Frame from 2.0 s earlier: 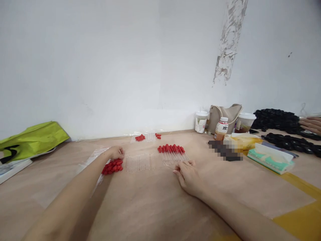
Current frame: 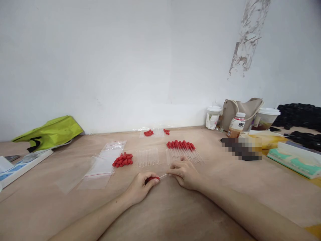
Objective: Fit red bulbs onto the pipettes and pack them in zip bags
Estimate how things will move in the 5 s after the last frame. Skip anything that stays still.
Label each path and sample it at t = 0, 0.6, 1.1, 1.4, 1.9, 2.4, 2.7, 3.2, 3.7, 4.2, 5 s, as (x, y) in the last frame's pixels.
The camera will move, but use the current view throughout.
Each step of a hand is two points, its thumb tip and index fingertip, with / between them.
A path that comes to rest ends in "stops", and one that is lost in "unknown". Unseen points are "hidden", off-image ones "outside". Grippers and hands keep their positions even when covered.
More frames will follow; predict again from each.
red rubber bulb: (155, 179) (154, 182) (157, 177) (183, 153) (171, 145) hidden hidden hidden hidden hidden hidden
clear glass pipette: (165, 175) (164, 180) (165, 177) (180, 154) (174, 153) hidden hidden hidden hidden hidden hidden
clear glass pipette: hidden hidden hidden hidden hidden hidden hidden (160, 157) (173, 153) (181, 158) (180, 159)
left hand: (158, 178)/(160, 182) (159, 183)/(161, 184) (156, 178)/(161, 174) (154, 178)/(158, 176) (155, 179)/(158, 180) (155, 179)/(158, 180) (155, 179)/(158, 180) (155, 179)/(158, 180) (153, 173)/(151, 177) (125, 150)/(122, 152) (131, 150)/(124, 153)
right hand: (172, 173)/(167, 175) (168, 179)/(172, 186) (171, 177)/(174, 180) (179, 153)/(180, 159) (173, 148)/(176, 153) (169, 152)/(171, 156) (166, 153)/(170, 156) (160, 152)/(164, 154) (175, 154)/(177, 159) (188, 159)/(187, 160) (186, 163)/(185, 164)

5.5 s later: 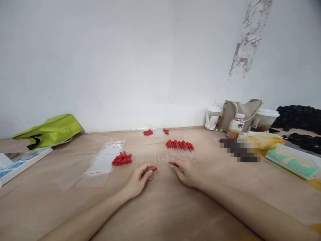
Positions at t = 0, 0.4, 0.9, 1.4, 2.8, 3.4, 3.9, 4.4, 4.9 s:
red rubber bulb: (153, 170) (153, 169) (154, 176) (155, 180) (164, 143) (164, 146) stops
clear glass pipette: (168, 163) (162, 169) (163, 175) (164, 178) (166, 151) (166, 153) stops
red rubber bulb: hidden hidden hidden hidden hidden hidden hidden (125, 154) (156, 168)
clear glass pipette: hidden hidden hidden hidden hidden (159, 155) (166, 152) (175, 160) (170, 161)
left hand: (152, 170)/(155, 168) (155, 170)/(157, 172) (156, 176)/(158, 179) (159, 181)/(160, 184) (152, 176)/(153, 178) (153, 176)/(153, 178) (130, 152)/(129, 153) (130, 153)/(126, 155) (155, 170)/(154, 168)
right hand: (174, 166)/(168, 164) (169, 171)/(164, 172) (168, 174)/(162, 175) (168, 178)/(168, 182) (167, 148)/(168, 146) (161, 152)/(164, 154) (168, 152)/(169, 153) (181, 164)/(181, 165) (175, 163)/(171, 160)

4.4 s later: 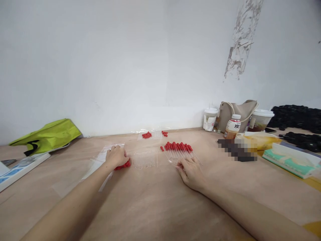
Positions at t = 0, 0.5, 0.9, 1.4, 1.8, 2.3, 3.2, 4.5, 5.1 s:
red rubber bulb: (124, 157) (154, 171) (153, 172) (153, 175) (155, 182) (154, 185) (177, 152) hidden hidden
clear glass pipette: (174, 163) (168, 163) (162, 172) (161, 175) (163, 180) (163, 184) (174, 154) hidden hidden
clear glass pipette: hidden hidden hidden hidden hidden hidden hidden (157, 160) (171, 163)
left hand: (128, 157)/(125, 159) (153, 173)/(153, 171) (155, 176)/(158, 173) (155, 176)/(158, 177) (157, 182)/(160, 187) (159, 187)/(161, 190) (153, 182)/(154, 167) (144, 168)/(141, 173) (124, 156)/(119, 158)
right hand: (179, 166)/(179, 167) (173, 166)/(169, 162) (170, 173)/(165, 172) (167, 177)/(164, 178) (170, 177)/(167, 180) (168, 183)/(168, 188) (173, 153)/(174, 159) (158, 157)/(161, 158) (173, 166)/(174, 167)

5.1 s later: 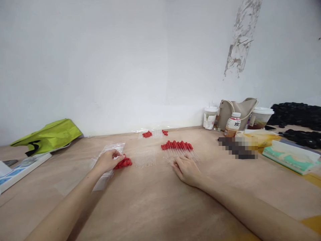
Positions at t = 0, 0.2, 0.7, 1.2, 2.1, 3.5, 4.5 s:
red rubber bulb: (122, 158) (122, 157) (130, 148) (155, 174) (157, 178) (156, 172) (166, 145)
clear glass pipette: (172, 161) (174, 161) (173, 160) (168, 170) (165, 175) (165, 175) (168, 152)
left hand: (125, 155)/(120, 157) (125, 156)/(120, 158) (129, 149)/(129, 147) (157, 175)/(158, 177) (160, 178)/(162, 182) (158, 178)/(159, 169) (155, 178)/(156, 177)
right hand: (174, 164)/(175, 166) (179, 163)/(180, 164) (179, 163)/(177, 163) (174, 171)/(170, 172) (171, 174)/(167, 175) (169, 176)/(170, 178) (165, 149)/(168, 150)

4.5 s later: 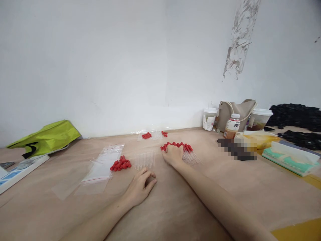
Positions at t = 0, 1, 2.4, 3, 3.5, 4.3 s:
red rubber bulb: hidden (119, 160) (157, 176) (157, 184) (157, 186) (159, 148)
clear glass pipette: hidden hidden (165, 176) (165, 180) (165, 182) (161, 155)
left hand: (155, 180)/(156, 179) (125, 157)/(122, 161) (157, 177)/(158, 177) (160, 183)/(161, 185) (160, 183)/(161, 184) (152, 180)/(153, 180)

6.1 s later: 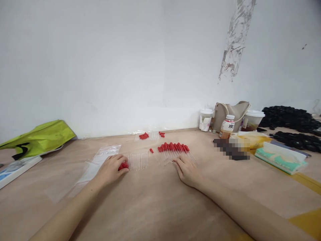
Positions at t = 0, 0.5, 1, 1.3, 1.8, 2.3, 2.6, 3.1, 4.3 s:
red rubber bulb: hidden (124, 165) (133, 159) (153, 180) (155, 176) (155, 178) (156, 181) (156, 185) (157, 147)
clear glass pipette: (171, 161) (171, 161) (171, 161) (170, 165) (164, 175) (163, 177) (164, 180) (165, 184) (160, 155)
left hand: (127, 168)/(127, 164) (124, 168)/(127, 168) (130, 161)/(136, 157) (153, 181)/(158, 180) (157, 177)/(158, 179) (157, 179)/(160, 182) (160, 182)/(160, 186) (161, 186)/(161, 190) (154, 183)/(146, 190)
right hand: (177, 164)/(173, 162) (176, 164)/(173, 164) (176, 165)/(173, 165) (175, 167)/(172, 168) (170, 176)/(165, 176) (168, 178)/(164, 179) (170, 179)/(170, 182) (167, 184)/(171, 189) (159, 154)/(162, 159)

